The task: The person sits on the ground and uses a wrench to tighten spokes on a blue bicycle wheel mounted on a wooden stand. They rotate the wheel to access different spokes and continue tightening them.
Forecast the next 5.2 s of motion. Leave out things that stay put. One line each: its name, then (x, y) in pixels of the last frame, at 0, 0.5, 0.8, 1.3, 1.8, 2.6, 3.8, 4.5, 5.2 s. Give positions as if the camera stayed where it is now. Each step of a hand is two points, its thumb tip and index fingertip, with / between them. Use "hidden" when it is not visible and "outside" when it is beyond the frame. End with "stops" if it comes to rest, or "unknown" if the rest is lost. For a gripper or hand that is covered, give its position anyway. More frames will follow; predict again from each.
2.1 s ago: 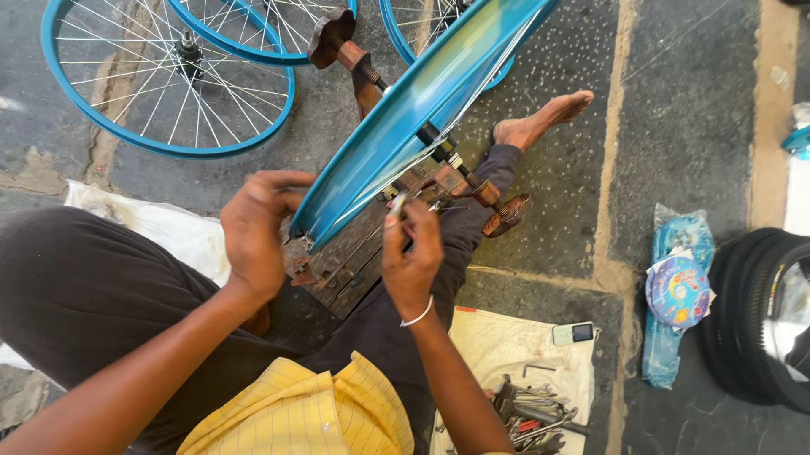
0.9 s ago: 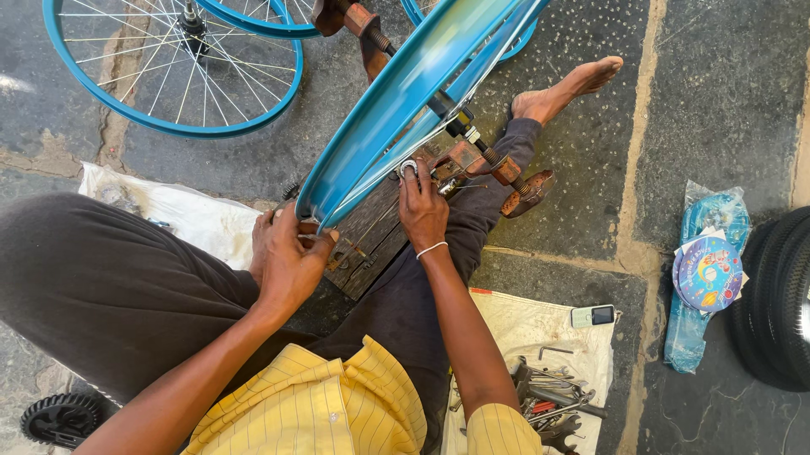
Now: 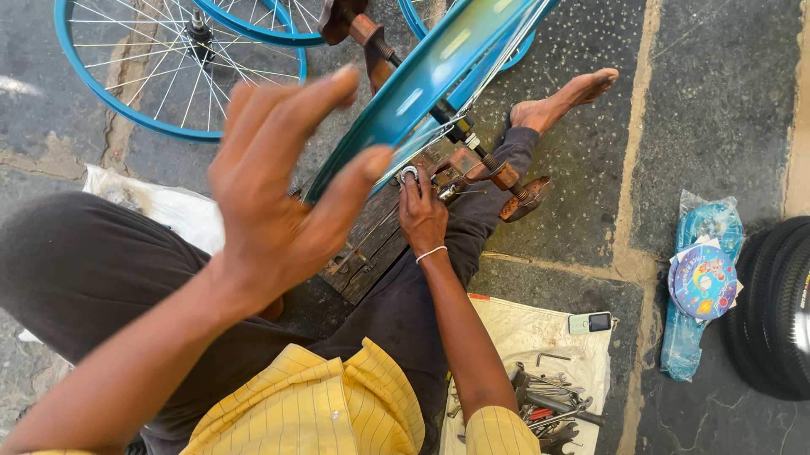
blue spoked bicycle wheel: (428, 101) (421, 98) (424, 97) (426, 106) (466, 79) (456, 77) (454, 87) (460, 85) (413, 99)
round metal spoke wrench: (409, 174) (409, 173) (409, 172) (373, 206) hidden hidden hidden hidden (401, 181)
left hand: (381, 159)/(340, 92) (339, 229)/(319, 208) (341, 227)/(321, 216) (353, 232)/(328, 170) (404, 203)/(370, 122) (389, 189)/(352, 99) (387, 196)/(384, 125) (410, 184)/(383, 76) (242, 172)/(271, 177)
right hand: (404, 186)/(410, 174) (404, 185)/(410, 173) (405, 184)/(411, 171) (374, 223)/(388, 196) (378, 157)/(406, 98) (388, 153)/(405, 111) (374, 161)/(404, 144) (397, 143)/(413, 114) (399, 196)/(402, 184)

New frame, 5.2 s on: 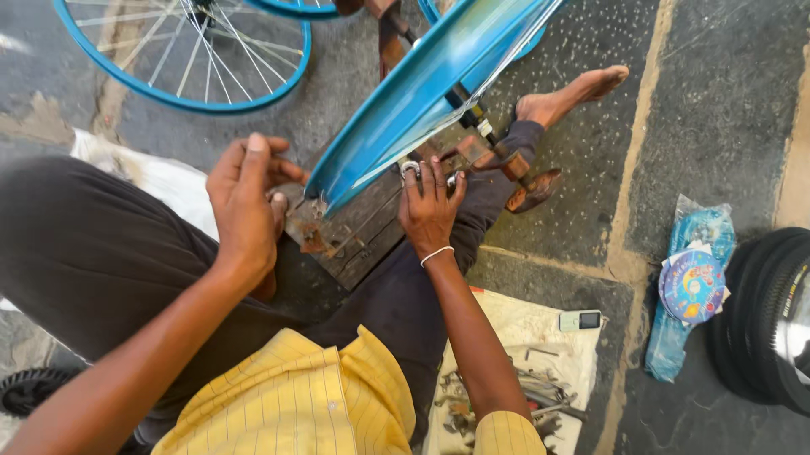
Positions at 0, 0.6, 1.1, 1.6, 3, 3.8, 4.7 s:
blue spoked bicycle wheel: (433, 81) (438, 92) (439, 93) (439, 89) (450, 77) (520, 52) (502, 60)
round metal spoke wrench: (410, 168) (415, 162) (414, 163) (416, 164) (386, 198) (450, 134) (436, 144)
left hand: (253, 146)/(281, 153) (321, 213)/(321, 194) (343, 224)/(327, 194) (351, 218)/(324, 228) (335, 226)/(305, 170) (428, 163)/(402, 78) (418, 163)/(396, 84)
right hand: (407, 183)/(411, 170) (412, 174)/(417, 163) (412, 174)/(417, 163) (412, 175)/(416, 164) (381, 212)/(390, 196) (414, 107)/(446, 86) (418, 145)/(427, 82)

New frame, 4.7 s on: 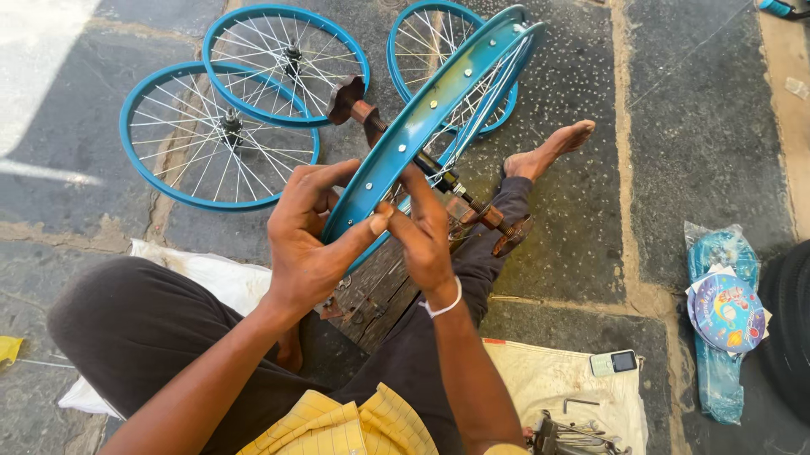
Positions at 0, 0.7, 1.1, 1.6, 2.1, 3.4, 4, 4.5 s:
blue spoked bicycle wheel: (428, 136) (421, 138) (410, 157) (413, 161) (429, 171) (417, 167) (394, 151) (393, 150)
round metal spoke wrench: (397, 202) (392, 218) (404, 262) (416, 301) (424, 329) (338, 283) (336, 285) (319, 263)
left hand: (380, 217)/(355, 163) (390, 222)/(372, 165) (292, 211)/(312, 213) (382, 183)/(385, 178) (398, 186)/(387, 181) (401, 187)/(387, 188) (398, 179)/(386, 178) (396, 178)/(384, 176)
right hand: (383, 205)/(382, 159) (368, 215)/(384, 192) (477, 287)/(497, 261) (394, 405)/(402, 377) (429, 338)/(422, 331) (322, 275)/(337, 277) (311, 274)/(334, 287) (301, 252)/(324, 265)

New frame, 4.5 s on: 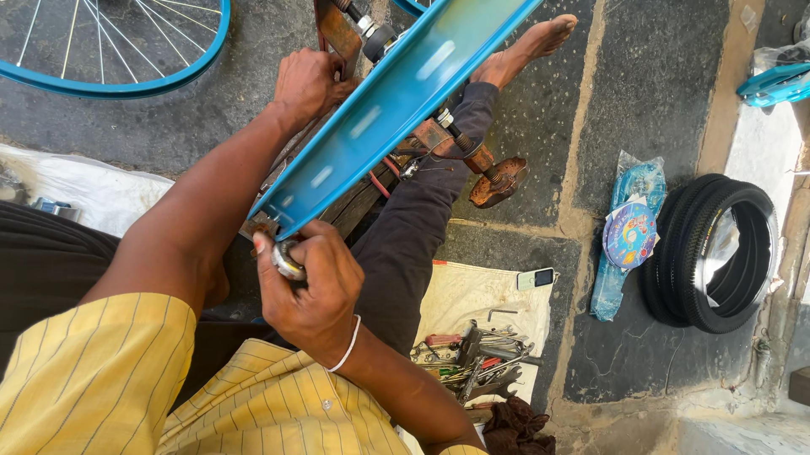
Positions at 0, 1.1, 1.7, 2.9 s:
blue spoked bicycle wheel: (405, 88) (402, 79) (453, 127) (511, 154)
round metal spoke wrench: (289, 259) (381, 218) (361, 260) hidden
left hand: (361, 83)/(342, 76) (268, 176)/(270, 188) (317, 249)/(309, 219) (445, 205)/(415, 185)
right hand: (257, 242)/(296, 263) (370, 233)/(386, 213) (342, 241)/(357, 228) (405, 214)/(418, 165)

